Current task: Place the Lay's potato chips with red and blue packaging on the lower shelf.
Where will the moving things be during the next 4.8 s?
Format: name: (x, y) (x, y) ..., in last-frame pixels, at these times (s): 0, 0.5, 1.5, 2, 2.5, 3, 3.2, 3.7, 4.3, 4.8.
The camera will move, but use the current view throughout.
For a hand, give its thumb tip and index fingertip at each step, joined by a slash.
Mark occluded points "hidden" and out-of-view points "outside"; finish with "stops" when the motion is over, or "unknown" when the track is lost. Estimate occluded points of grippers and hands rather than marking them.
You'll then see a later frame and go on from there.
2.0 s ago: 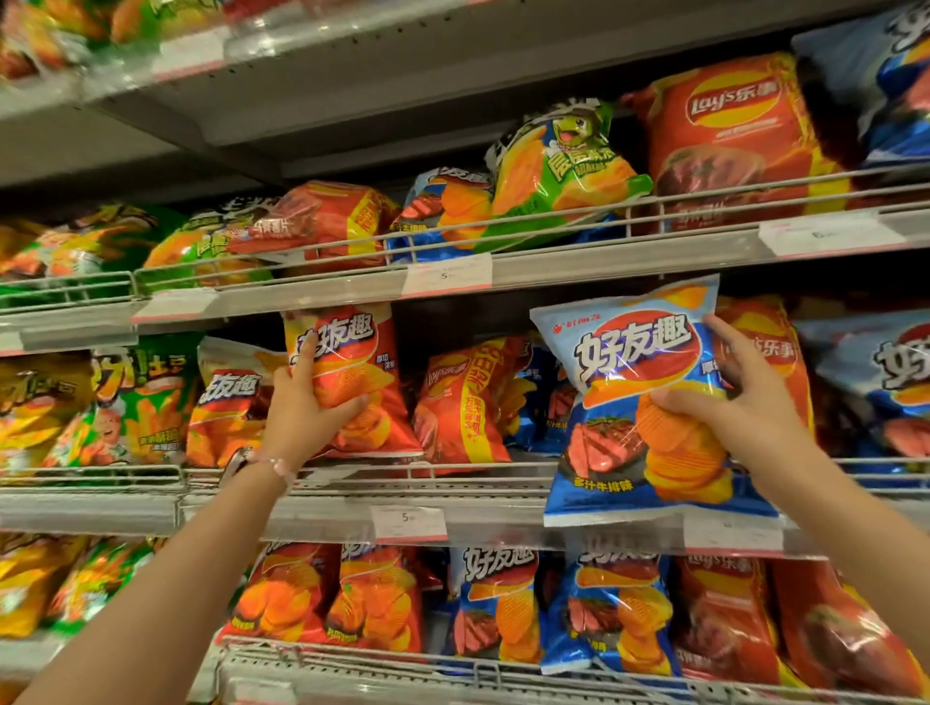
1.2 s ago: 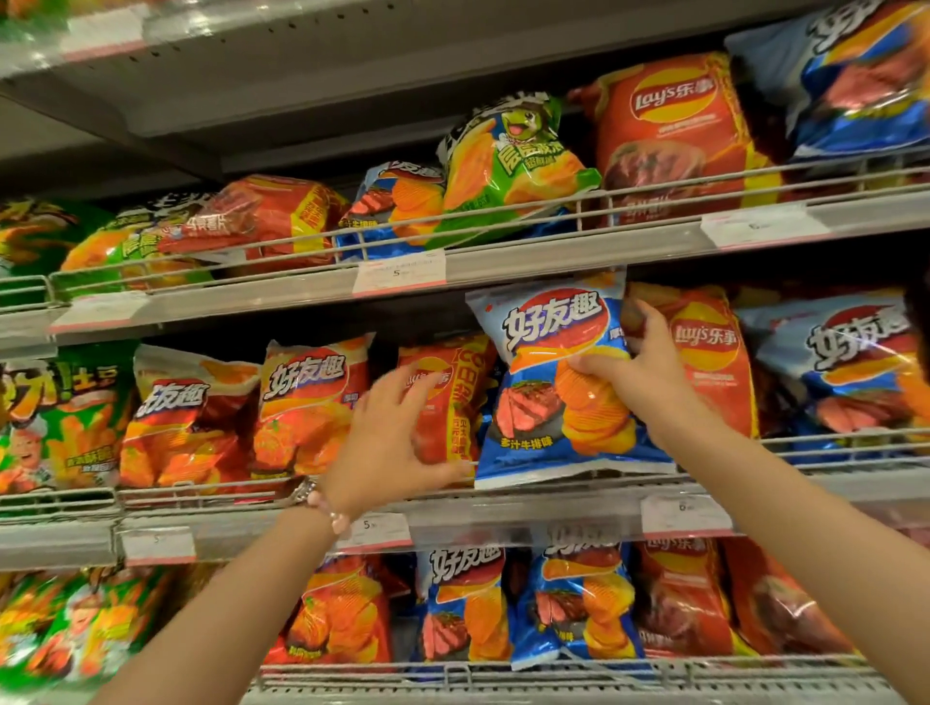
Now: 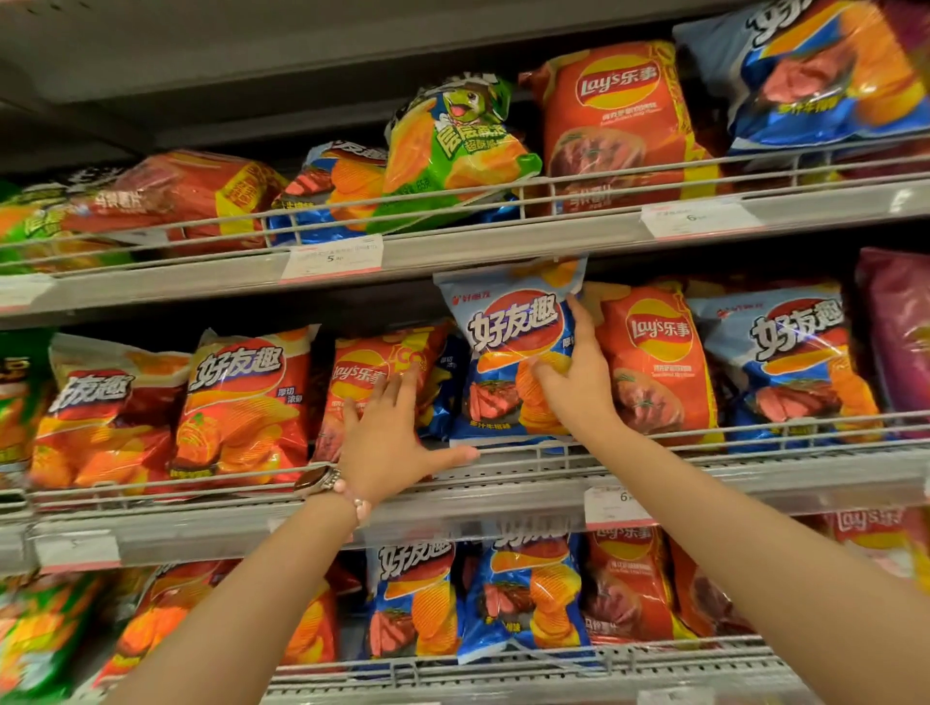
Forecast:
blue Haoyouqu chip bag: (511, 353) (503, 371) (492, 387) (503, 371) stops
red Lay's chip bag: (378, 390) (376, 390) (375, 370) (419, 370) (514, 366) (476, 370) (436, 371) (285, 399) (185, 420) (281, 418)
blue Haoyouqu chip bag: (788, 360) (788, 360) (788, 360) (788, 360) (775, 355) (801, 319) (771, 340) (489, 376) (376, 364) (394, 381)
left hand: (475, 449)/(415, 361) (474, 455)/(403, 362) (377, 366)/(330, 352) (420, 378)/(361, 338) (498, 377)/(451, 321) (463, 377)/(417, 316) (431, 379)/(377, 322) (290, 410)/(219, 352) (199, 437)/(105, 399) (294, 431)/(211, 382)
right hand: (536, 358)/(568, 295) (518, 374)/(547, 316) (506, 381)/(523, 333) (672, 346)/(689, 293) (740, 387)/(825, 309) (784, 321)/(867, 264) (769, 339)/(840, 282) (485, 373)/(538, 281) (346, 367)/(416, 310) (352, 371)/(404, 320)

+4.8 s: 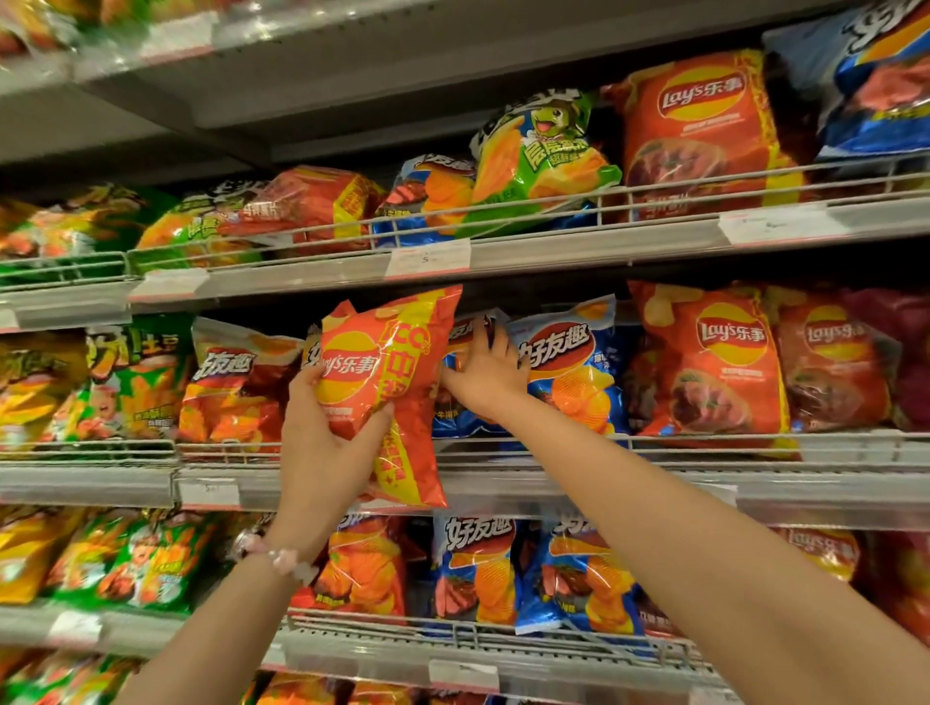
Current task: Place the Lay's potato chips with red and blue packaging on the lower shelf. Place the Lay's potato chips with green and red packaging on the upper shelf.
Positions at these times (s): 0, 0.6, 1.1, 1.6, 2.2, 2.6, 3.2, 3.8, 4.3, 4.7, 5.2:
red Lay's chip bag: (385, 392) (535, 393) (747, 394) (872, 379) (859, 341) (843, 362) (834, 354) (866, 386) stops
blue Haoyouqu chip bag: (869, 80) (869, 80) (869, 80) (869, 80) (869, 80) (869, 80) (869, 80) (869, 80) (886, 105) (876, 95) (878, 95)
green turtle chip bag: (538, 163) (538, 163) (538, 163) (538, 163) (538, 163) (538, 163) (538, 163) (538, 163) (538, 163) (534, 166) (543, 181)
left hand: (392, 405)/(329, 360) (566, 439)/(484, 372) (653, 441)/(613, 374) (653, 492)/(637, 372) (647, 490)/(636, 374) (646, 491)/(629, 375) (629, 485)/(626, 389) (686, 209)/(679, 91) (660, 228)/(668, 109) (602, 142)/(537, 118) (577, 127)/(486, 151)
right hand: (434, 360)/(479, 316) (498, 384)/(580, 325) (733, 381)/(794, 337) (875, 344)/(912, 329) (873, 310)/(915, 281) (854, 355)/(923, 315) (838, 343)/(865, 320) (878, 47)/outside (851, 91)/(923, 50) (887, 99)/(917, 40) (869, 92)/outside

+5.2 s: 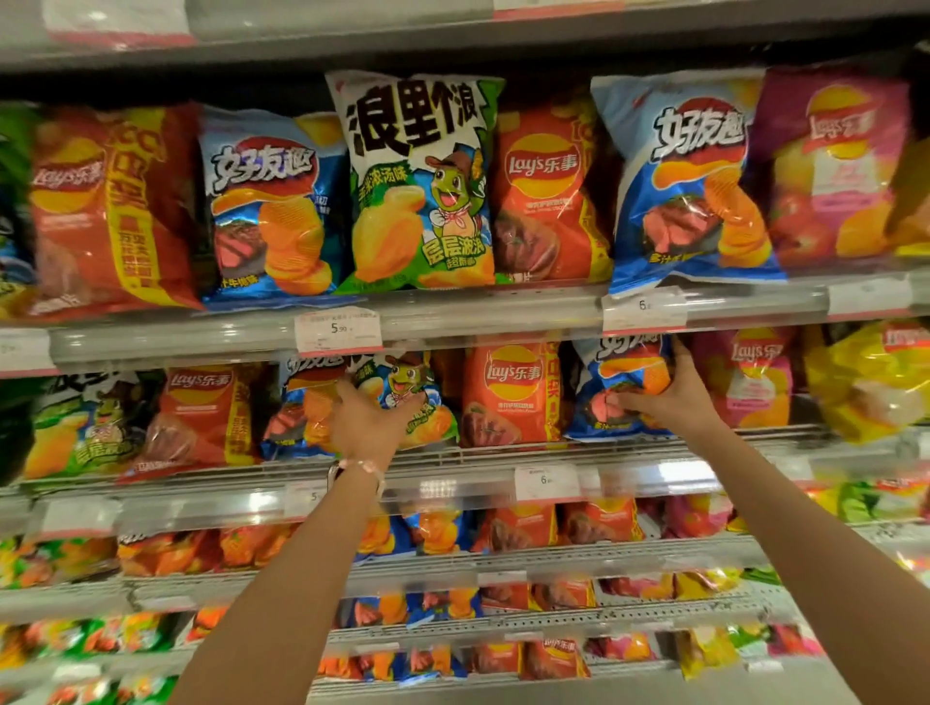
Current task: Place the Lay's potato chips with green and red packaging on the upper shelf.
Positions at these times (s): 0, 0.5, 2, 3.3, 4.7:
blue Haoyouqu chip bag: (622, 384) (586, 403) (394, 399) stops
green turtle chip bag: (403, 400) (384, 412) (206, 431) (250, 425) (193, 423)
red Lay's chip bag: (196, 422) (196, 422) (196, 422) (99, 442) (237, 461)
left hand: (423, 394)/(352, 384) (404, 415)/(334, 387) (214, 478)/(161, 437) (99, 501)/(44, 423) (216, 544)/(182, 447)
right hand: (609, 402)/(664, 343) (558, 436)/(624, 368) (167, 524)/(248, 415) (245, 465)/(286, 400) (221, 474)/(305, 428)

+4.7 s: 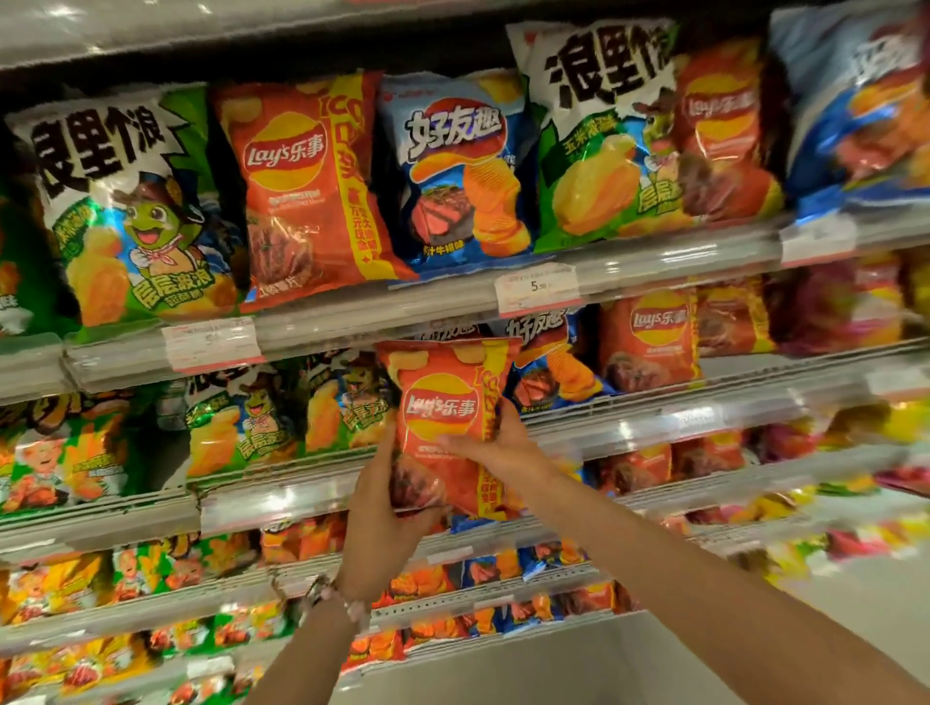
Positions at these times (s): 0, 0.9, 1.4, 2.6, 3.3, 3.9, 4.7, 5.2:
red Lay's chip bag: (448, 426) (755, 351) (776, 314) (766, 322) stops
green turtle chip bag: (603, 134) (603, 134) (603, 134) (603, 134) (616, 131) (576, 150) (468, 172) (491, 164)
blue Haoyouqu chip bag: (865, 105) (865, 105) (865, 105) (865, 105) (853, 108) (816, 95) (596, 144) (616, 146)
left hand: (452, 503)/(398, 418) (692, 335)/(683, 286) (658, 295)/(716, 230) (719, 285)/(736, 213) (669, 194)/(624, 113) (633, 216)/(567, 126) (522, 252)/(401, 144) (535, 255)/(426, 144)
right hand: (435, 440)/(478, 392) (740, 350)/(778, 329) (770, 292)/(788, 274) (870, 247)/(862, 204) (847, 186)/(867, 90) (817, 176)/(844, 63) (588, 218)/(599, 142) (569, 175)/(608, 78)

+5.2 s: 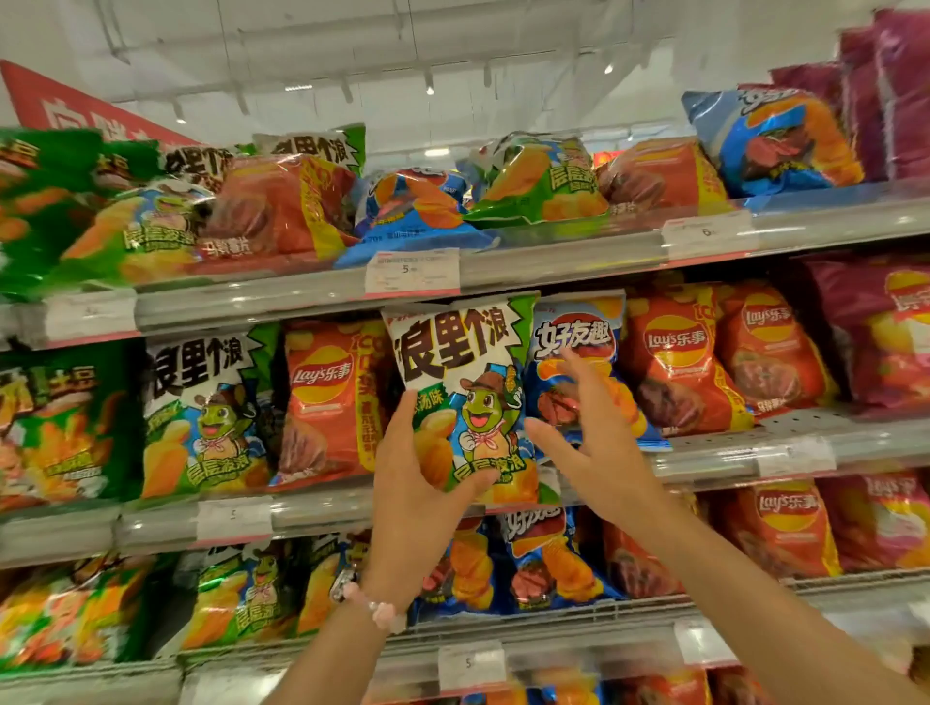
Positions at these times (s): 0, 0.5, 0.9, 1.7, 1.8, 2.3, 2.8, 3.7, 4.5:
green turtle chip bag: (468, 400) (479, 401) (489, 408) (436, 400) (403, 402) (332, 392) (348, 389) (300, 405) (300, 405)
red Lay's chip bag: (334, 400) (334, 400) (346, 393) (273, 427) (236, 435) (163, 490) (208, 469) (358, 438) (700, 400)
left hand: (500, 475)/(418, 386) (399, 454)/(323, 384) (377, 464)/(289, 399) (254, 515)/(192, 430) (223, 527)/(155, 445) (146, 602)/(57, 514) (199, 579)/(115, 494) (359, 550)/(293, 465) (707, 508)/(631, 390)
right hand: (519, 421)/(557, 345) (485, 435)/(529, 370) (488, 441)/(529, 385) (434, 427)/(482, 368) (396, 428)/(441, 371) (323, 413)/(356, 384) (326, 416)/(371, 385) (374, 441)/(414, 383) (705, 388)/(750, 351)

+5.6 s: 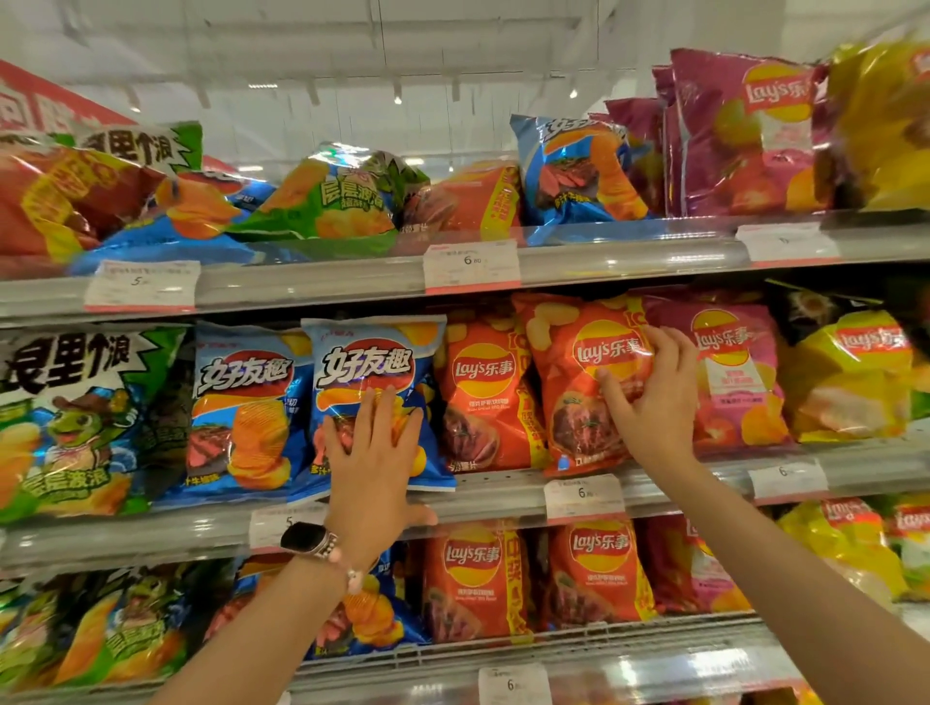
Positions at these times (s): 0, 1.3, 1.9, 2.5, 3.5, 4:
blue Haoyouqu chip bag: (578, 172) (557, 172) (571, 175) (546, 106) (491, 102) (333, 172)
green turtle chip bag: (323, 201) (323, 201) (323, 201) (323, 201) (290, 111) (157, 106)
left hand: (441, 508)/(416, 401) (455, 299)/(474, 206) (429, 301)/(463, 229) (422, 261)/(422, 205) (291, 155)/(264, 84) (165, 172)/(112, 63)
right hand: (602, 367)/(643, 331) (550, 168)/(585, 88) (552, 202)/(605, 126) (528, 144)/(574, 60) (446, 139)/(506, 50) (286, 183)/(333, 119)

